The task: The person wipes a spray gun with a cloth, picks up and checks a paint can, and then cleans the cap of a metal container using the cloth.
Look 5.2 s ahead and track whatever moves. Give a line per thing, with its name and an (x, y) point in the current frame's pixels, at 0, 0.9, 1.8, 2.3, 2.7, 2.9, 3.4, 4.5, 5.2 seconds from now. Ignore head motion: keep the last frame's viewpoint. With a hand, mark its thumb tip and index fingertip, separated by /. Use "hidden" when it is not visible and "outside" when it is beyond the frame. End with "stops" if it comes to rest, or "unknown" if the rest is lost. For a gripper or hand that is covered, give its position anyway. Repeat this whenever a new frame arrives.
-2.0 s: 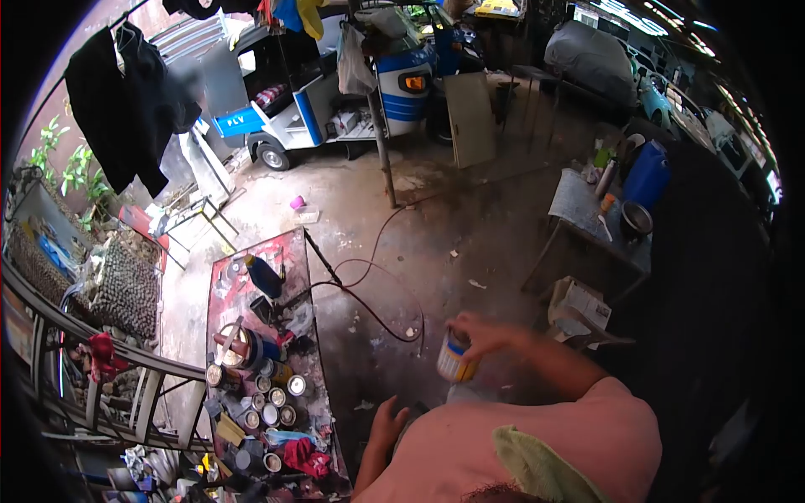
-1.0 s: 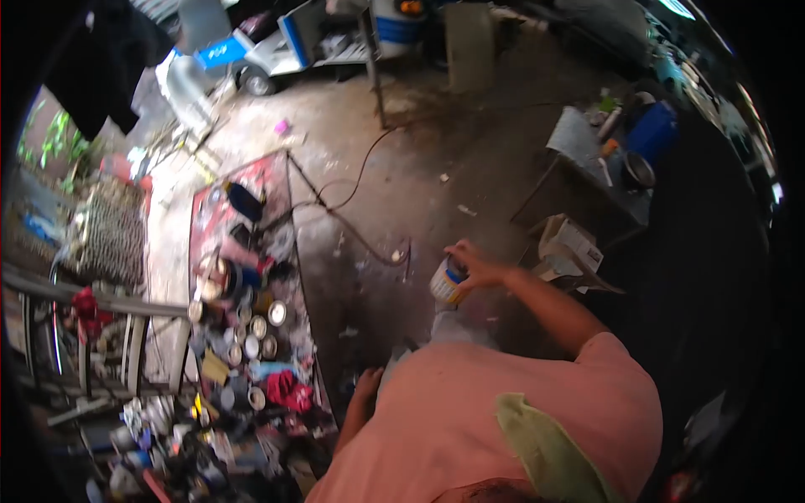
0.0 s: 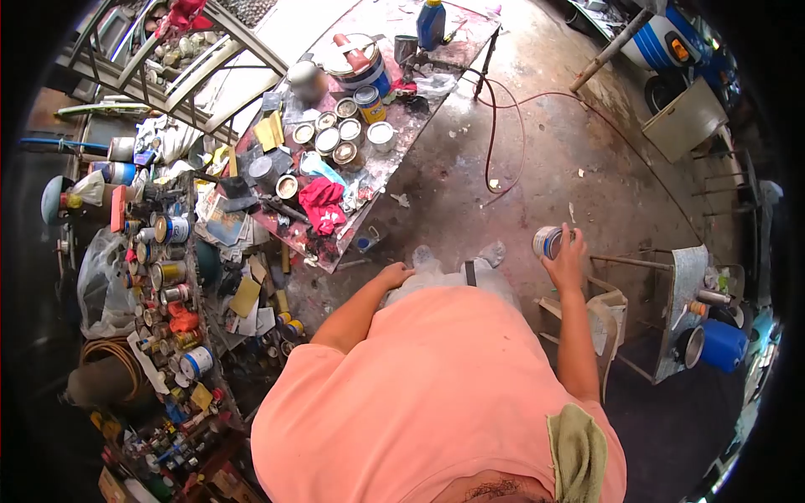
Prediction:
yellow and blue paint can with silver lid: (548, 243) (502, 240) (407, 231) (307, 248) stops
red cloth: (322, 201) (322, 201) (322, 201) (322, 201) (322, 201) (322, 201) (320, 200) (393, 229) (383, 229)
left hand: (415, 271)/(405, 270) (410, 314)/(415, 314) (344, 312)/(354, 312) (314, 282)/(312, 275) (282, 239)/(279, 233) (292, 201)/(290, 193) (311, 189)/(309, 189) (369, 257)/(363, 238) (401, 266)/(397, 270)
right hand: (547, 258)/(567, 224) (518, 260)/(517, 221) (413, 251)/(400, 211) (310, 271)/(277, 242) (357, 254)/(364, 216) (430, 276)/(447, 251) (441, 346)/(460, 336) (401, 222)/(397, 214) (383, 230)/(382, 227)

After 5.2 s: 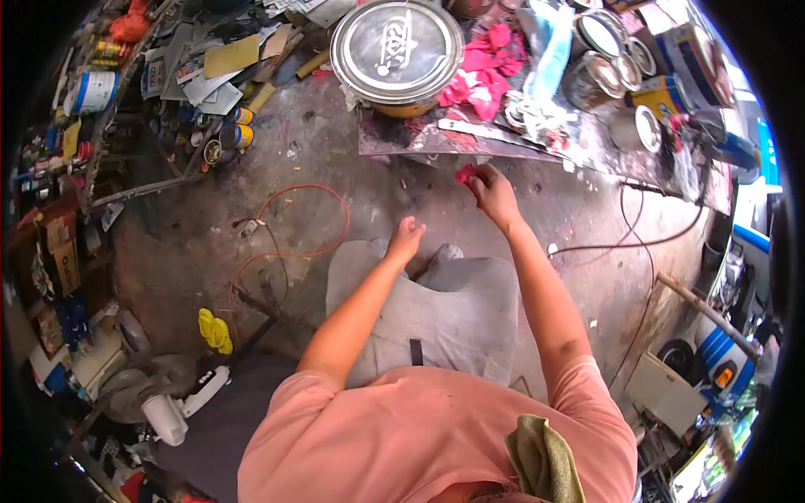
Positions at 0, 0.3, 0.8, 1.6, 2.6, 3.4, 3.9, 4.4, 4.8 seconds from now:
red cloth: (468, 175) (409, 140) (437, 140) (449, 148) (440, 138) (434, 140) (443, 141) (451, 141) (439, 177)
left hand: (423, 226)/(411, 219) (427, 170)/(396, 160) (423, 155)/(396, 142) (423, 157)/(393, 144) (423, 156)/(398, 143) (410, 155)/(394, 142) stops
right hand: (471, 179)/(472, 173) (413, 142)/(413, 139) (400, 156)/(398, 153) (446, 141)/(447, 138) (404, 146)/(403, 142) (428, 166)/(422, 163) (414, 139)/(403, 132) (457, 151)/(451, 149) (443, 176)/(438, 174)

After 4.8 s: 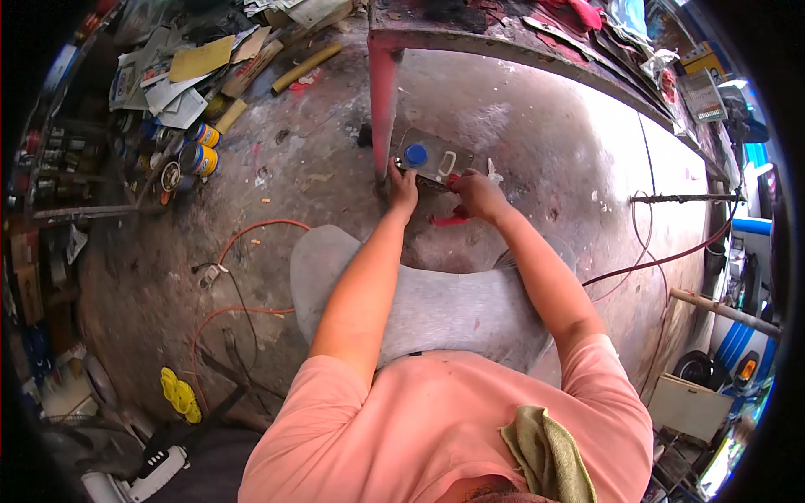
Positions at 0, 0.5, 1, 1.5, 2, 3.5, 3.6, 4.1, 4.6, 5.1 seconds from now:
red cloth: (454, 196) (432, 170) (443, 178) (461, 170) (473, 197) (420, 168) (409, 160) (401, 140) (401, 161) (424, 171)
left hand: (410, 170)/(388, 155) (409, 168)/(392, 159) (414, 170)/(395, 164) (449, 184)/(450, 183) (460, 188)/(458, 174) (409, 177)/(389, 160) (406, 174)/(386, 157) (396, 161)/(412, 155) (413, 176)/(396, 158) (413, 186)/(391, 161)
right hand: (461, 194)/(452, 191) (439, 188)/(427, 180) (449, 183)/(441, 177) (475, 145)/(464, 135) (493, 166)/(489, 160) (419, 159)/(424, 155) (412, 148)/(417, 146) (402, 146)/(405, 144) (406, 167)/(403, 160) (432, 172)/(427, 166)

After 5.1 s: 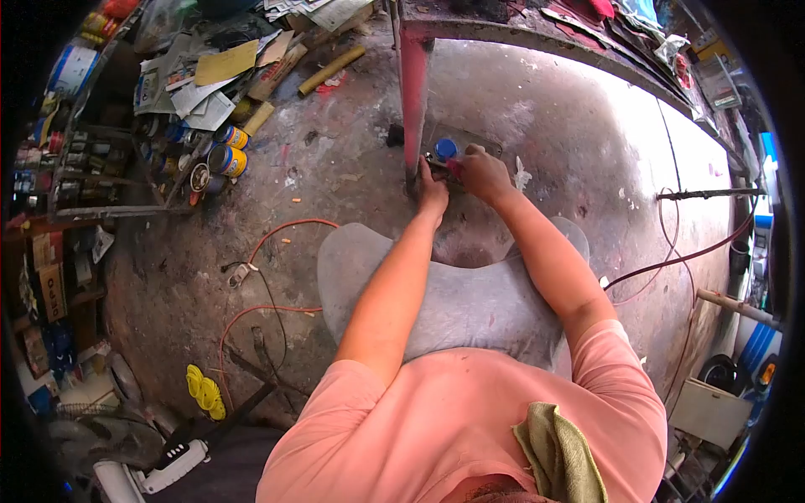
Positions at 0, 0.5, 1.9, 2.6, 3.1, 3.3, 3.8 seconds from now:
red cloth: (454, 167) (425, 154) (588, 220) (692, 450) hidden hidden hidden
left hand: (443, 184)/(421, 159) (447, 174)/(431, 158) (497, 315)/(483, 301) (399, 461)/(344, 402) (140, 257)/(178, 301) (174, 260)/(199, 270) unknown
right hand: (462, 169)/(457, 162) (432, 161)/(426, 152) (581, 223)/(578, 213) (680, 433)/(681, 421) unknown

